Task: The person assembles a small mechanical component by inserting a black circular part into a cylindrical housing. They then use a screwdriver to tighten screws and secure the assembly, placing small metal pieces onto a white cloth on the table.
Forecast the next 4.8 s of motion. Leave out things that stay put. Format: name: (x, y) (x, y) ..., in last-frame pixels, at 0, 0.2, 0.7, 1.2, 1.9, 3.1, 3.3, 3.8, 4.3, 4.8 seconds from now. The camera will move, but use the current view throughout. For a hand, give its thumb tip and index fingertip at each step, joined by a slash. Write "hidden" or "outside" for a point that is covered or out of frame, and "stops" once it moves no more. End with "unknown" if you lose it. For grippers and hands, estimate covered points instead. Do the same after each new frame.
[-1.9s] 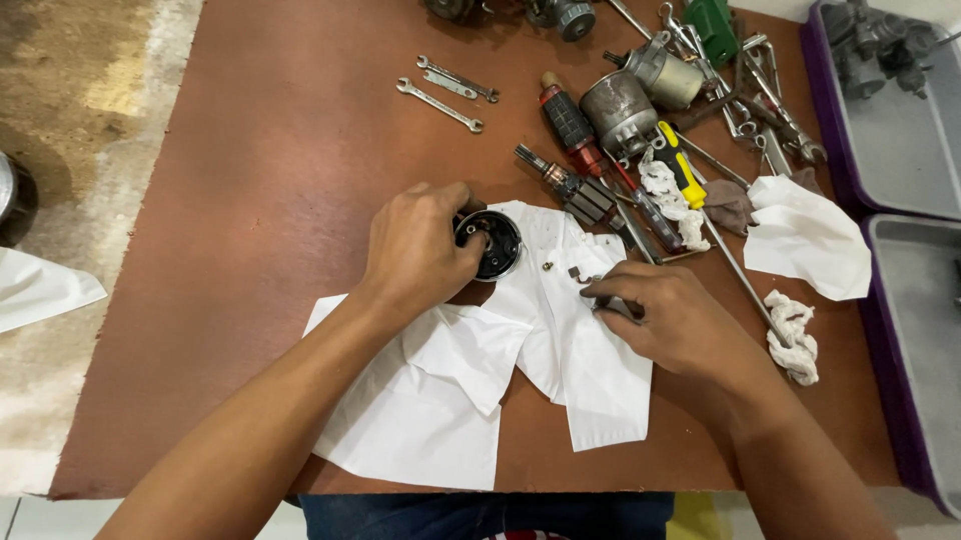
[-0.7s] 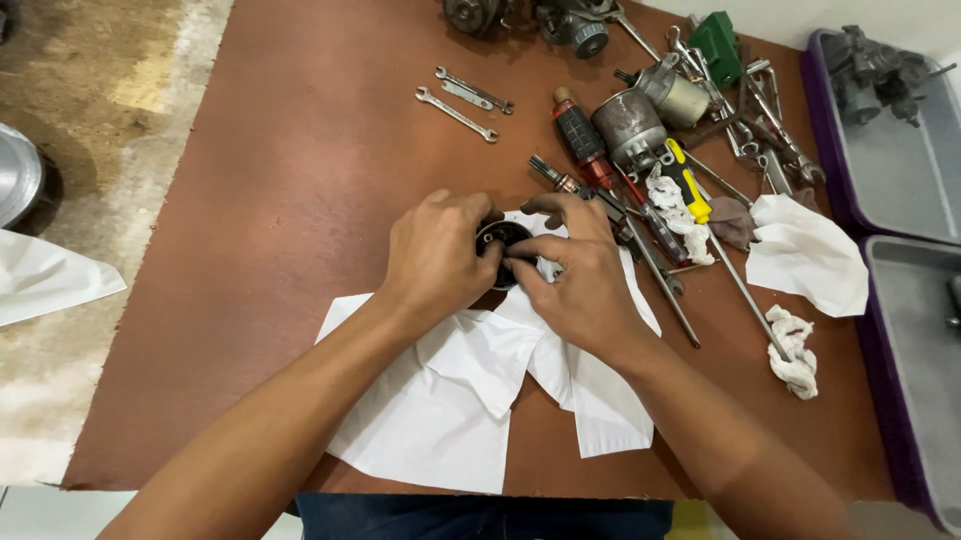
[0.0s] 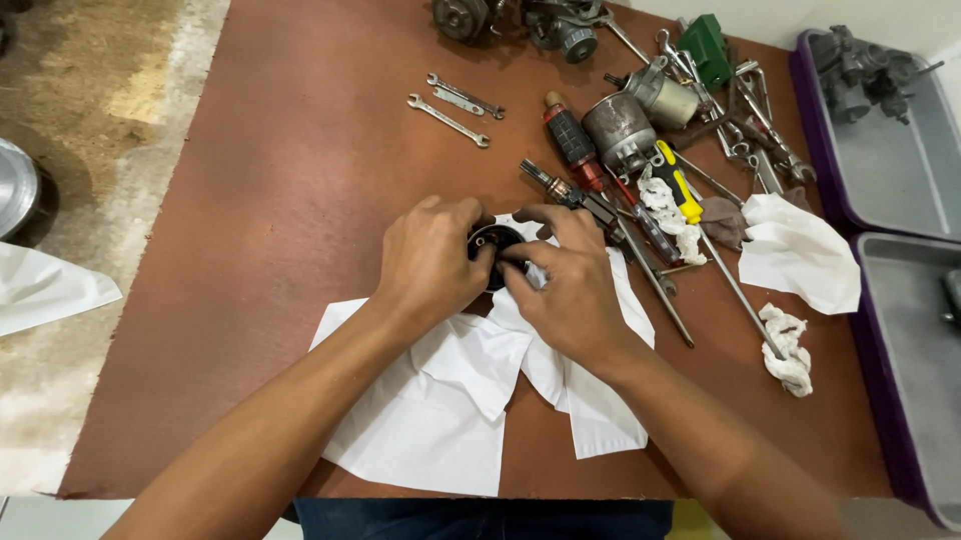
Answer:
right hand: (502, 263)/(504, 258) (502, 262)/(502, 258) (503, 261)/(502, 258) (509, 270)/(496, 261) (505, 271)/(501, 268) (503, 240)/(499, 238) (501, 244)/(496, 236) (514, 238)/(503, 228) (509, 250)/(500, 235) (503, 257)/(487, 237)

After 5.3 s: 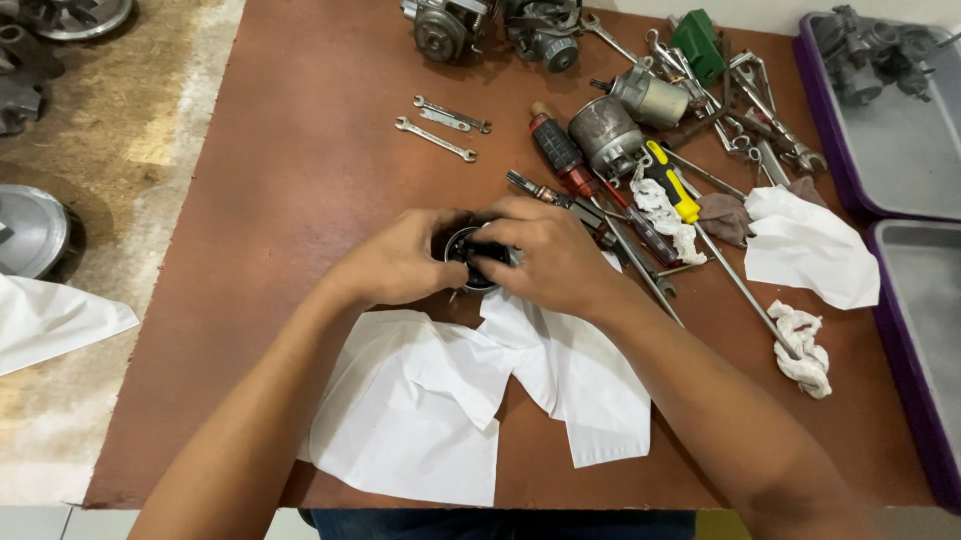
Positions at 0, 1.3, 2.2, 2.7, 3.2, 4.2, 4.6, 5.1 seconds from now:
left hand: (462, 281)/(478, 251) (440, 288)/(480, 252) (446, 280)/(474, 249) (441, 283)/(473, 256) (438, 284)/(471, 256) (439, 293)/(470, 274) (438, 286)/(470, 267) (440, 291)/(477, 264)
right hand: (480, 261)/(474, 243) (477, 246)/(489, 242) (488, 238)/(491, 244) (487, 242)/(489, 254) (490, 250)/(487, 261) (474, 252)/(492, 265) (478, 240)/(498, 250) (486, 252)/(490, 264)

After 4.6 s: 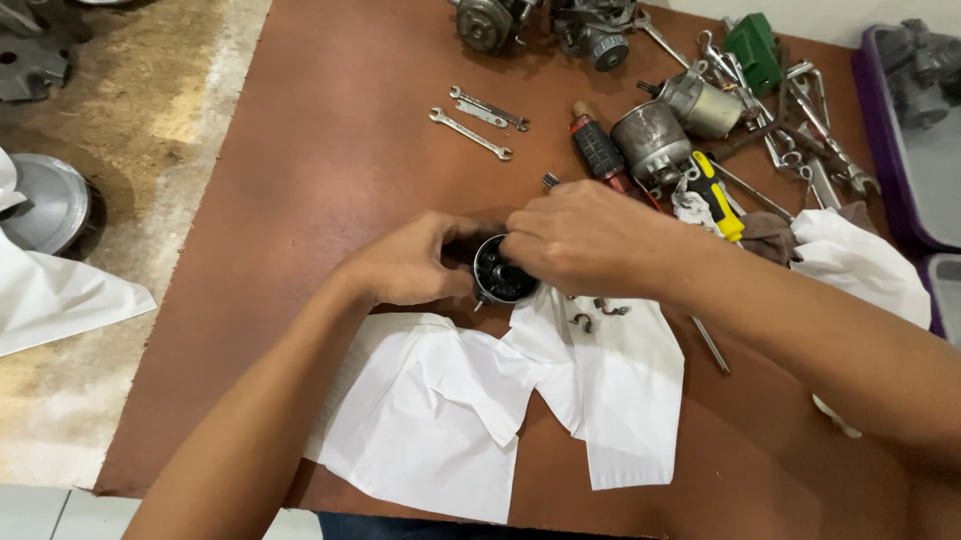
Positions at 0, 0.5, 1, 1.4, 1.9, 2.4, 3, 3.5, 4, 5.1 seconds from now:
black cylindrical motor housing: (502, 268) (498, 269) (495, 274) (504, 274) (509, 264) (508, 272) (504, 271) (514, 273) (517, 276) (520, 283)
left hand: (469, 288)/(502, 270) (471, 294)/(511, 268) (472, 294)/(500, 276) (473, 296)/(510, 264) (487, 320)/(517, 251) (507, 325)/(521, 251) (507, 326)/(517, 257) (506, 323)/(523, 249) (507, 326)/(528, 250) (507, 332)/(528, 268)
right hand: (514, 243)/(532, 254) (522, 257)/(525, 269) (518, 256)/(523, 271) (548, 273)/(537, 267) (613, 320)/(605, 309) (534, 264)/(548, 271) (541, 270)/(547, 262) (632, 297)/(644, 289) (640, 303)/(626, 293) (574, 297)/(538, 276)

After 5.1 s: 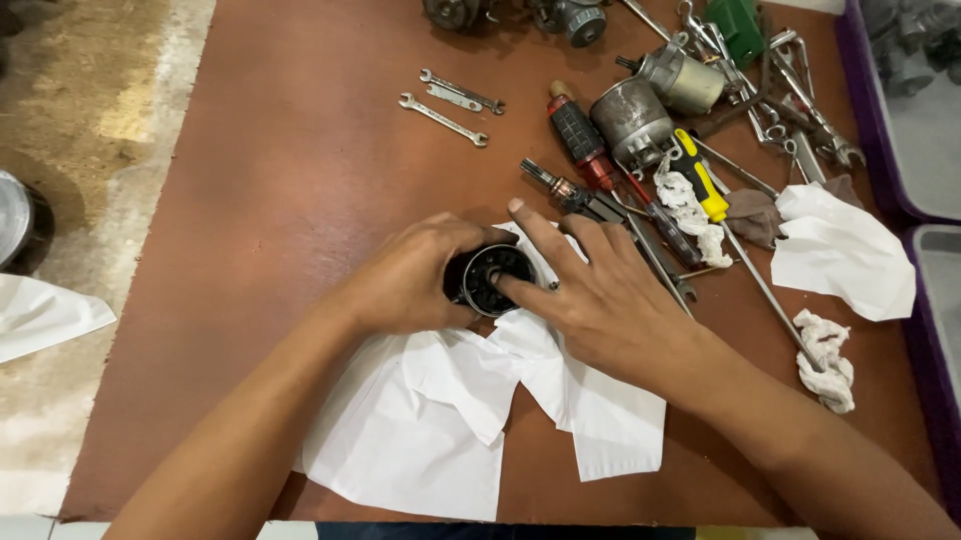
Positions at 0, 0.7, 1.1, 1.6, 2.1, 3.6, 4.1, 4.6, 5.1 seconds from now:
left hand: (477, 331)/(497, 262) (474, 331)/(502, 243) (476, 333)/(501, 244) (477, 333)/(503, 246) (474, 327)/(497, 260) (477, 329)/(496, 256) (481, 327)/(504, 244) (481, 329)/(505, 244) (479, 327)/(499, 253)
right hand: (546, 293)/(506, 272) (623, 270)/(562, 249) (655, 266)/(634, 234) (569, 274)/(562, 265) (530, 299)/(515, 288) (516, 268)/(510, 270) (600, 285)/(597, 276) (539, 304)/(509, 295) (535, 311)/(510, 288)

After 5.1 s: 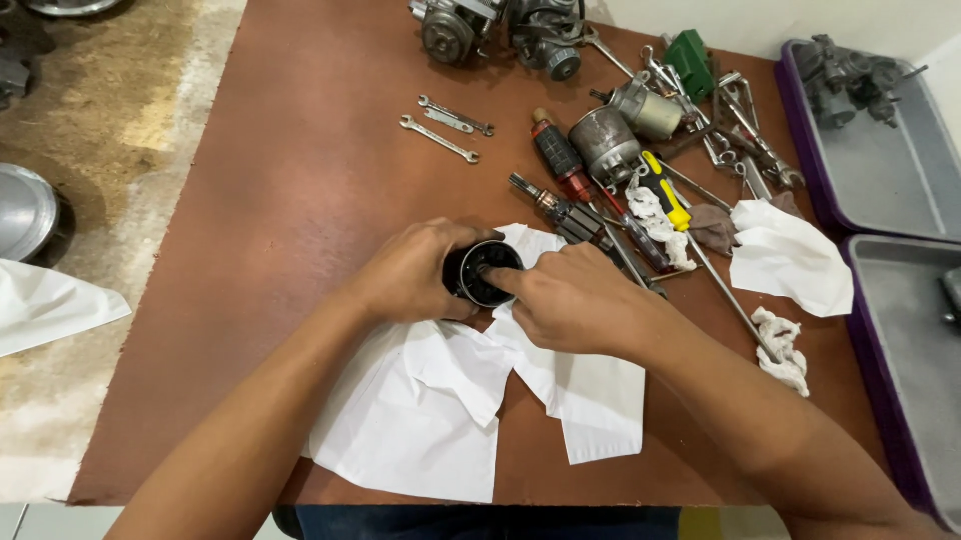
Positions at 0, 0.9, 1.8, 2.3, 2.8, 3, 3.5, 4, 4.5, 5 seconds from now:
black cylindrical motor housing: (483, 273) (487, 275) (485, 258) (482, 260) (478, 260) (460, 233) (443, 222) (465, 247) stops
small red-shaft screwdriver: (632, 228) (632, 228) (632, 228) (632, 228) (632, 228) (632, 228) (631, 229) (652, 210) (551, 250) (514, 254)
left hand: (477, 318)/(495, 252) (471, 316)/(497, 243) (473, 295)/(487, 232) (472, 295)/(485, 236) (468, 298)/(482, 237) (458, 271)/(466, 204) (450, 265)/(450, 195) (457, 283)/(476, 212) stops
right hand: (528, 301)/(504, 284) (549, 278)/(525, 261) (674, 256)/(675, 250) (680, 286)/(669, 262) (649, 217)/(641, 206) (674, 201)/(662, 183) (638, 212)/(636, 202) (647, 207)/(655, 130) (566, 250)/(540, 234) (537, 260)/(521, 241)

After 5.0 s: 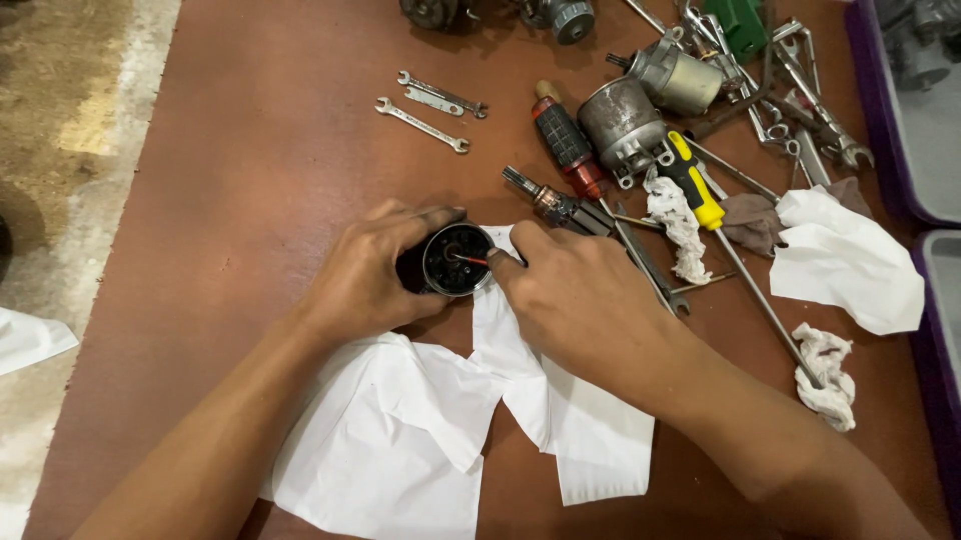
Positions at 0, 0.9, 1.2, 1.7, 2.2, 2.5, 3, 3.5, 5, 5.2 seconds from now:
black cylindrical motor housing: (451, 261) (451, 262) (453, 262) (452, 262) (453, 262) (453, 259) (451, 265) (471, 271) (484, 268) (486, 264)
small red-shaft screwdriver: (503, 266) (503, 269) (503, 272) (503, 272) (508, 272) (609, 308) (617, 383) stops
small coil spring: (575, 324) (575, 324) (575, 324) (575, 324) (575, 324) (575, 324) (575, 324) (575, 324) (597, 317) (608, 305)
left hand: (437, 300)/(459, 215) (445, 301)/(459, 222) (444, 300)/(457, 221) (444, 302)/(459, 226) (443, 302)/(457, 225) (441, 299)/(460, 224) (448, 302)/(464, 225) (460, 294)/(486, 234) (473, 283)/(501, 227) (479, 277)/(504, 225)
right hand: (528, 278)/(510, 252) (513, 275)/(520, 276) (513, 278)/(518, 281) (515, 276)/(526, 284) (520, 283)/(529, 283) (618, 316)/(615, 298) (628, 385)/(620, 371) (609, 388)/(612, 365) (607, 317)/(602, 315) (617, 309)/(609, 313)

